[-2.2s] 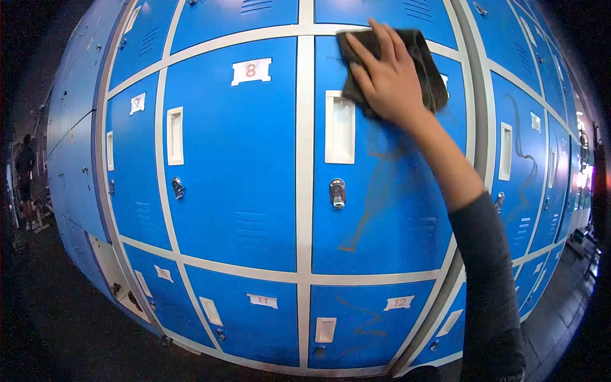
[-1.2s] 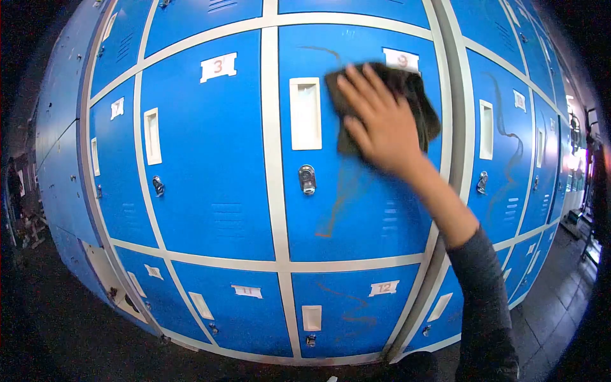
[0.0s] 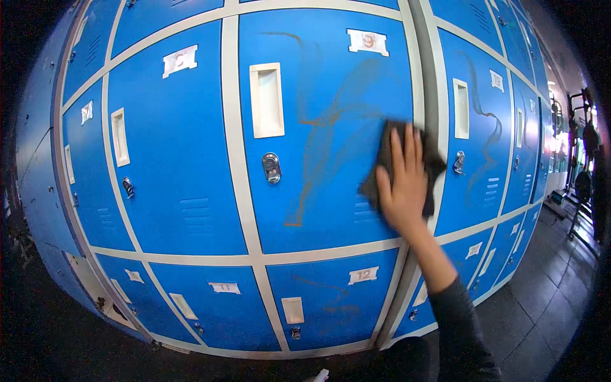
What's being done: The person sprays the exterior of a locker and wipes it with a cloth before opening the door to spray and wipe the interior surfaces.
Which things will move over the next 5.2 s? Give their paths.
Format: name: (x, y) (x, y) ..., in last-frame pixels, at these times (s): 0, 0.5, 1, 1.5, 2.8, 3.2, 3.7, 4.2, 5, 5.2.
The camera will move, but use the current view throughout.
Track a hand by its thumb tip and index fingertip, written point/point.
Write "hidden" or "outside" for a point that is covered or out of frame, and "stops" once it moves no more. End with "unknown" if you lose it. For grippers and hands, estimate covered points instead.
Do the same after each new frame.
dark cleaning cloth: (403, 172) (410, 108) (408, 112) (396, 222) (379, 119) (399, 97) (342, 232) (354, 99) (356, 113) (367, 82)
clear spray bottle: (321, 376) (320, 377) (318, 376) (323, 380) outside outside stops
right hand: (380, 168)/(395, 132) (391, 90)/(410, 63) (384, 102)/(401, 69) (374, 222)/(385, 188) (354, 120)/(350, 82) (368, 81)/(384, 48) (327, 250)/(301, 227) (322, 90)/(325, 53) (327, 111)/(320, 72) (332, 72)/(336, 35)

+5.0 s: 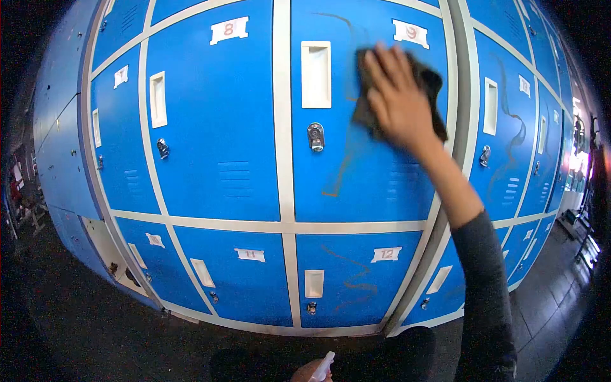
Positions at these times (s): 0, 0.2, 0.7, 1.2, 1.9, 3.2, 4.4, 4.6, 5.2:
dark cleaning cloth: (399, 95) (411, 69) (347, 239) (442, 77) (389, 217) (369, 332) (488, 150) (396, 80) (350, 234)
clear spray bottle: (323, 370) (324, 368) (326, 373) (328, 368) (325, 371) (331, 297) (305, 368) stops
left hand: (329, 374)/(330, 361) (330, 374)/(332, 360) (333, 379)/(334, 359) (332, 376)/(334, 358) (333, 379)/(331, 367) (338, 284)/(303, 214) (315, 369)/(310, 345) (314, 372)/(314, 352) (319, 368)/(320, 353)
right hand: (372, 91)/(369, 55) (379, 56)/(386, 23) (334, 259)/(311, 237) (420, 64)/(431, 38) (384, 236)/(358, 220) (375, 321)/(367, 322) (499, 140)/(507, 120) (368, 77)/(365, 49) (331, 248)/(313, 225)

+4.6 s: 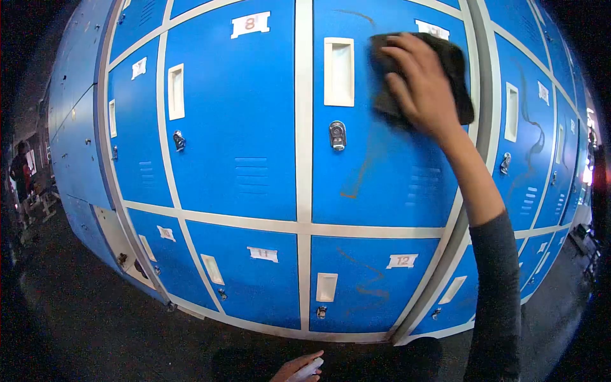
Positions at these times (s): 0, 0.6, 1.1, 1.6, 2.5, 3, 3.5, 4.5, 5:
dark cleaning cloth: (420, 80) (367, 238) (429, 88) (365, 230) (359, 244) (440, 111) (388, 196) (388, 193) (401, 75)
left hand: (318, 377)/(320, 358) (324, 374)/(326, 359) (325, 374)/(330, 361) (321, 369)/(322, 358) (323, 373)/(325, 363) (323, 370)/(325, 361) (322, 374)/(324, 366) (320, 378)/(324, 369) (323, 372)/(325, 360)
right hand: (392, 76)/(389, 47) (346, 252)/(330, 226) (402, 74)/(407, 41) (341, 238)/(327, 207) (346, 261)/(323, 241) (416, 91)/(433, 62) (375, 219)/(352, 191) (377, 209)/(348, 192) (368, 76)/(362, 38)

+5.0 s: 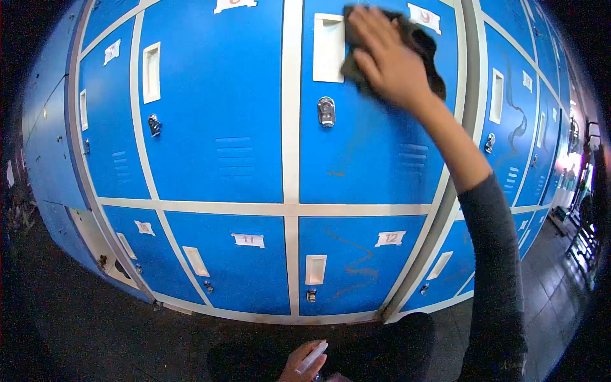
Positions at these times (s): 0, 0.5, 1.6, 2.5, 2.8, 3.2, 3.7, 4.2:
dark cleaning cloth: (393, 53) (382, 177) (341, 45) (365, 91) (388, 38) (402, 23) (395, 179) (451, 42)
left hand: (323, 357)/(323, 345) (325, 368)/(328, 357) (319, 361)/(321, 348) (325, 368)/(326, 355) (323, 363)/(325, 351) (324, 364)/(329, 354) (327, 369)/(332, 357) (330, 366)/(334, 350)
right hand: (359, 53)/(356, 15) (372, 197)/(344, 177) (307, 48)/(289, 15) (335, 109)/(324, 66) (358, 32)/outside (372, 7)/outside (379, 202)/(361, 172) (434, 19)/(448, 1)

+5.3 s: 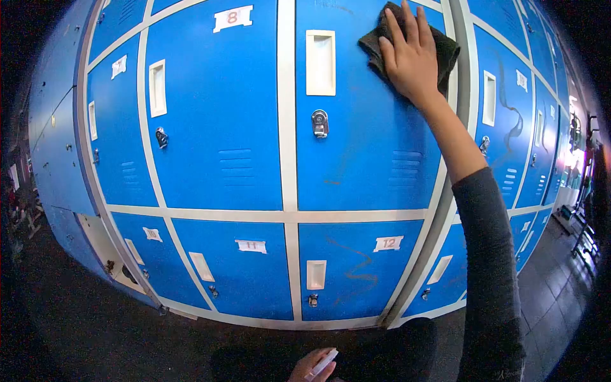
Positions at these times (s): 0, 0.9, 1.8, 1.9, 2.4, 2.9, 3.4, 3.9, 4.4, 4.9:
dark cleaning cloth: (411, 50) (406, 122) (371, 202) (386, 156) (393, 141) (328, 133) (396, 138) (565, 190) (441, 300) (356, 352)
clear spray bottle: (320, 367) (320, 381) (322, 376) (321, 376) (318, 373) (318, 378) (313, 377) (315, 376) (318, 357) (326, 286)
blue locker door number 9: (372, 100) (372, 100) (372, 100) (372, 100) (372, 100) (374, 105) (389, 108) (499, 138) (482, 178) (482, 178)
left hand: (332, 364)/(334, 353) (331, 378)/(334, 368) (333, 371)/(335, 361) (331, 372)/(333, 361) (332, 368)/(330, 355) (332, 373)/(331, 360) (326, 373)/(326, 360) (328, 372)/(324, 354) (322, 334)/(316, 315) (335, 234)/(322, 216)
right hand: (383, 40)/(387, 9) (389, 130)/(377, 96) (361, 223)/(335, 198) (369, 170)/(352, 134) (369, 145)/(376, 107) (318, 92)/(320, 87) (404, 97)/(389, 92) (545, 157)/(541, 158) (432, 285)/(427, 281) (345, 339)/(335, 343)

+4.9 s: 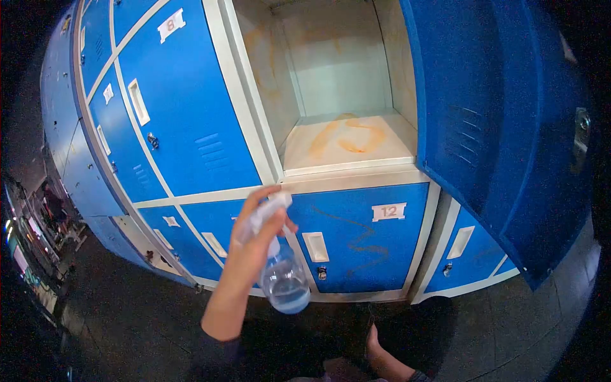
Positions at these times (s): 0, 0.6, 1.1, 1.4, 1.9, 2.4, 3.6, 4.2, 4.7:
dark cleaning cloth: (369, 329) (362, 329) (360, 330) (357, 340) (351, 333) (353, 313) (323, 135) (346, 115) (342, 124)
clear spray bottle: (280, 265) (278, 236) (279, 239) (275, 234) (271, 216) (262, 252) (258, 315) (258, 296) (256, 308)
left hand: (284, 209)/(280, 190) (286, 168)/(286, 167) (287, 170)/(287, 160) (284, 173)/(280, 160) (289, 159)/(281, 144) (278, 217)/(278, 192) (271, 311)/(275, 293) (266, 291)/(272, 285) (268, 301)/(272, 289)
right hand: (359, 316)/(350, 318) (359, 319)/(346, 320) (357, 322)/(347, 322) (356, 326)/(348, 327) (355, 307)/(347, 308) (355, 275)/(348, 273) (294, 142)/(304, 132) (329, 118)/(332, 113) (321, 129)/(325, 123)

